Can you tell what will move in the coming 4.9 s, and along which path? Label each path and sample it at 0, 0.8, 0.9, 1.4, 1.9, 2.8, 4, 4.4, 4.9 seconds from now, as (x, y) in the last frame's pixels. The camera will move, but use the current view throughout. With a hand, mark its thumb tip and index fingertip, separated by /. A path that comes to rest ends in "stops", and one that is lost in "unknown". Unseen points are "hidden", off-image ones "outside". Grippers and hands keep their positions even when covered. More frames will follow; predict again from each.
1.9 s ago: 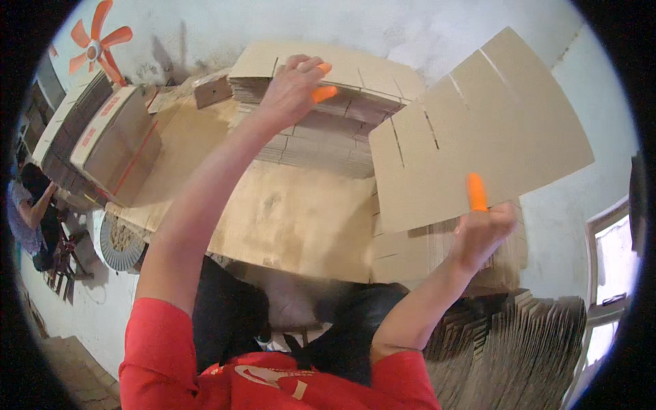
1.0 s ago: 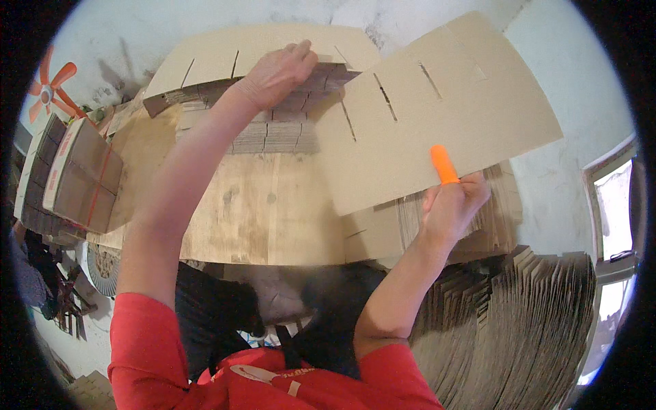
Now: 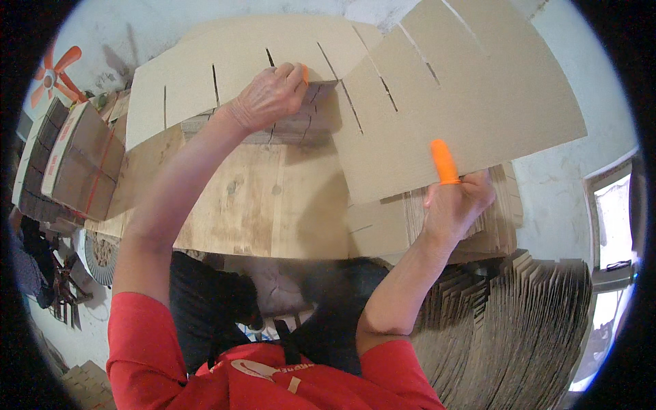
short slotted cardboard sheet: (456, 102) (449, 101) (448, 101) (440, 101) (435, 102) (424, 98) (430, 93) (431, 93) (421, 90)
long slotted cardboard strip: (246, 67) (246, 116) (240, 122) (236, 124) (237, 128) (288, 174) (290, 168) hidden hidden
long slotted cardboard strip: hidden (275, 34) (275, 34) (275, 34) (275, 34) (270, 39) (265, 60) (263, 132) (299, 159)
long slotted cardboard strip: hidden hidden hidden hidden hidden hidden hidden (280, 40) (264, 40)
left hand: (287, 93)/(295, 79) (300, 155)/(305, 143) (297, 161)/(301, 148) (287, 160)/(296, 144) (284, 175)/(294, 155) (311, 52)/(314, 50) (316, 93)/(320, 82) (342, 179)/(348, 156) (314, 51)/(317, 45)
right hand: (449, 160)/(447, 178) (435, 154)/(446, 180) (435, 156)/(446, 181) (440, 160)/(445, 182) (434, 161)/(441, 180) (409, 159)/(403, 148) (399, 139)/(412, 169) (402, 144)/(401, 154) (390, 149)/(389, 154)

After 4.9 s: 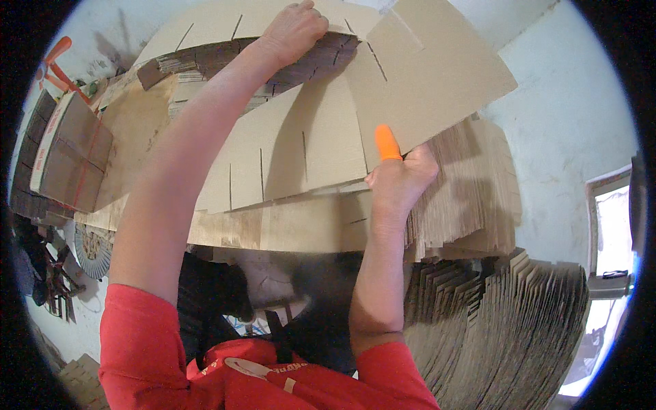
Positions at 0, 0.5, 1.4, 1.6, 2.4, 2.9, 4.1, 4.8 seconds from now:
short slotted cardboard sheet: (425, 77) (421, 72) (392, 66) (397, 71) (389, 95) (396, 109) (374, 99) (379, 93)
long slotted cardboard strip: (287, 149) (288, 153) (285, 156) (293, 155) (285, 178) (292, 196) hidden hidden
long slotted cardboard strip: (256, 20) (239, 36) (223, 50) (250, 58) (240, 79) (244, 97) (297, 163) (285, 162)
long slotted cardboard strip: hidden hidden hidden hidden (252, 18) (252, 18) (273, 19) (238, 35)
left hand: (310, 32)/(314, 27) (319, 30)/(328, 20) (291, 43)/(300, 25) (303, 75)/(319, 58) (299, 108)/(316, 85) (295, 128)/(317, 106) (310, 35)/(314, 26) (301, 43)/(306, 34)
right hand: (389, 139)/(387, 144) (394, 147)/(390, 148) (370, 135)/(374, 132) (370, 132)/(376, 130) (393, 131)/(401, 126) (416, 131)/(422, 129) (382, 136)/(389, 142) (390, 128)/(395, 132)

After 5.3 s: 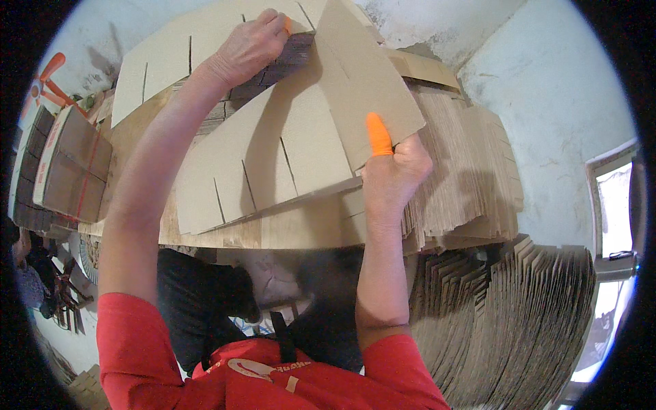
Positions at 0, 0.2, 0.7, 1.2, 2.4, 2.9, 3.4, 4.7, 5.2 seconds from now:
short slotted cardboard sheet: (364, 82) (360, 83) (338, 86) (279, 209) (231, 197) (244, 180) stops
long slotted cardboard strip: hidden hidden hidden (265, 248) (209, 231) (229, 230) (245, 222) (242, 234) (237, 235)
long slotted cardboard strip: hidden hidden hidden (257, 218) (202, 206) (218, 197) (230, 188) (204, 195) (199, 197)
long slotted cardboard strip: (269, 159) (268, 160) (262, 189) (249, 187) (191, 186) (206, 169) (220, 159) (191, 171) (187, 173)
long slotted cardboard strip: (210, 46) (220, 47) (199, 91) (198, 174) (164, 178) (185, 151) (209, 137) (171, 158) (167, 159)
short slotted cardboard sheet: hidden hidden hidden hidden (335, 169) (335, 169) (335, 169) (284, 162) (281, 160)
left hand: (273, 44)/(282, 29) (285, 59)/(296, 43) (276, 97)/(280, 84) (223, 254)/(208, 166) (105, 229)/(101, 210) (99, 191)/(116, 167) (97, 205)/(106, 186) (227, 223)/(227, 217) (222, 224)/(227, 219)
right hand: (371, 122)/(379, 123) (369, 122)/(376, 121) (362, 128)/(399, 88) (299, 104)/(291, 84) (329, 223)/(322, 188) (346, 215)/(343, 184) (398, 193)/(413, 189) (354, 173)/(363, 118) (344, 170)/(351, 119)

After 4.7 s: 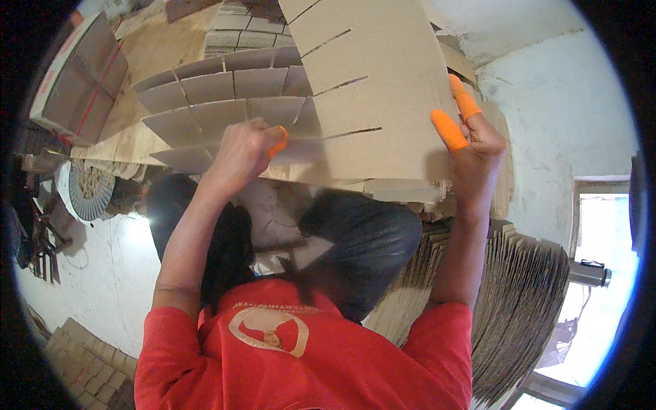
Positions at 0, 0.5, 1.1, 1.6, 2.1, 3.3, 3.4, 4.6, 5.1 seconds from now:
long slotted cardboard strip: (282, 159) (277, 159) (264, 155) (269, 158) (268, 151) (274, 151) stops
long slotted cardboard strip: (251, 113) (245, 113) (254, 119) (258, 123) (259, 109) (266, 114) stops
long slotted cardboard strip: (246, 85) (241, 86) (244, 87) (245, 84) (252, 77) (259, 81) stops
long slotted cardboard strip: (241, 61) (236, 62) (236, 68) (230, 59) (236, 56) (254, 53) stops
short slotted cardboard sheet: (369, 92) (365, 91) (355, 85) (333, 83) (308, 84) (299, 94) stops
short slotted cardboard sheet: hidden hidden hidden hidden hidden (402, 120) (402, 120) (437, 115) (425, 110)
left hand: (276, 143)/(279, 137) (271, 143)/(279, 139) (248, 55)/(253, 36) (249, 54)/(252, 47) (253, 50)/(251, 46) (223, 90)/(230, 52) (222, 96)/(228, 58) (225, 126)/(227, 100) (243, 135)/(240, 118)
right hand: (437, 115)/(454, 79) (424, 112)/(443, 77) (416, 126)/(433, 95) (394, 118)/(404, 80) (346, 135)/(345, 86) (421, 145)/(437, 137) (419, 145)/(434, 137) (475, 144)/(487, 135) (475, 142)/(475, 137)

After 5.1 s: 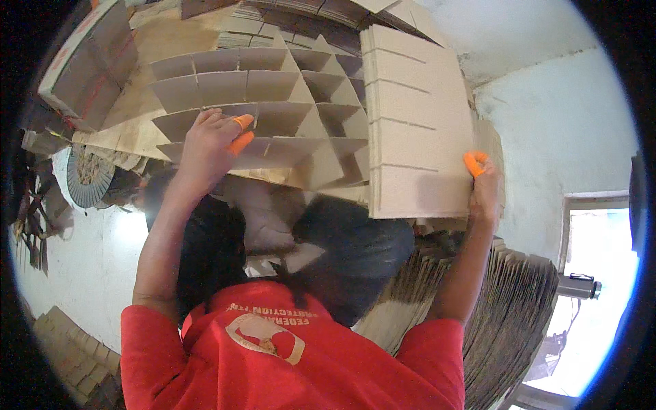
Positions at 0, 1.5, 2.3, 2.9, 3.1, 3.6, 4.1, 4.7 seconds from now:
long slotted cardboard strip: (275, 154) (275, 154) (259, 152) stops
long slotted cardboard strip: (269, 118) (269, 118) (234, 116) (228, 111) (232, 109) (232, 108) (232, 110) (238, 110)
short slotted cardboard sheet: (422, 125) (428, 147) (310, 83) (297, 88) (302, 83) (272, 99) (260, 102) (269, 110)
left hand: (250, 136)/(249, 119) outside (247, 147)/(249, 139) (242, 142)/(243, 142) (247, 144)/(250, 135) (249, 139)/(252, 134) (246, 144)/(254, 137) (244, 139)/(252, 132)
right hand: (468, 157)/(469, 153) (480, 180)/(479, 168) (375, 61)/(387, 34) (354, 69)/(364, 43) (358, 66)/(366, 39) (297, 82)/(300, 60) (288, 119)/(285, 81) (290, 110)/(282, 66)

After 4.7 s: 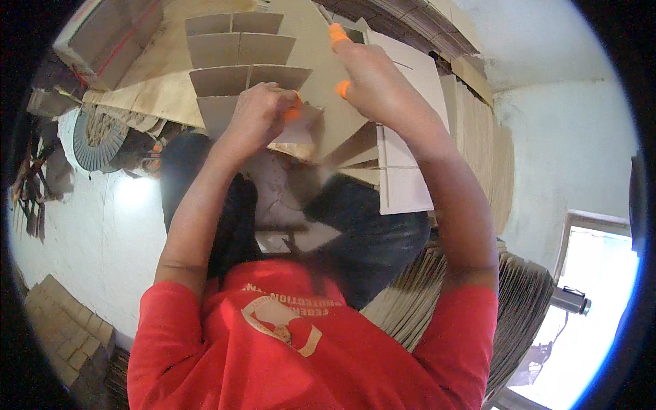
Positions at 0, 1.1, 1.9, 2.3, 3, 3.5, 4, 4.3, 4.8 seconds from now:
long slotted cardboard strip: (295, 125) (312, 131) (260, 129) (241, 129) (241, 130) (245, 127) (241, 133) (300, 128) (287, 92)
long slotted cardboard strip: (282, 78) (296, 83) (256, 86) (236, 86) (233, 86) (235, 81) (278, 78) (292, 84) (297, 70)
long slotted cardboard strip: (269, 49) (290, 56) (226, 55) (226, 55) (226, 55) (226, 55) (226, 55) (287, 49) (311, 59)
long slotted cardboard strip: (261, 23) (283, 28) (201, 31) (201, 31) (201, 31) (201, 31) (201, 31) (285, 17) (328, 46)
short slotted cardboard sheet: hidden (356, 81) hidden hidden hidden hidden (321, 78) hidden hidden
short slotted cardboard sheet: (323, 82) (307, 75) hidden hidden (300, 152) (300, 152) (300, 152) hidden hidden
short slotted cardboard sheet: (410, 128) (417, 113) (340, 71) (283, 51) (251, 68) (243, 74) (234, 73) (248, 46) hidden
left hand: (282, 108)/(291, 103) (305, 135)/(328, 96) (228, 117)/(232, 103) (232, 114)/(229, 107) (234, 113)/(236, 104) (235, 110)/(234, 103) (236, 111)/(236, 102) (243, 125)/(258, 73) (270, 72)/(291, 37)
right hand: (339, 86)/(336, 42) (452, 134)/(443, 134) (406, 22)/outside outside outside (265, 20)/(275, 7) (259, 106)/(261, 102) (316, 33)/(333, 23) (383, 66)/(410, 43)

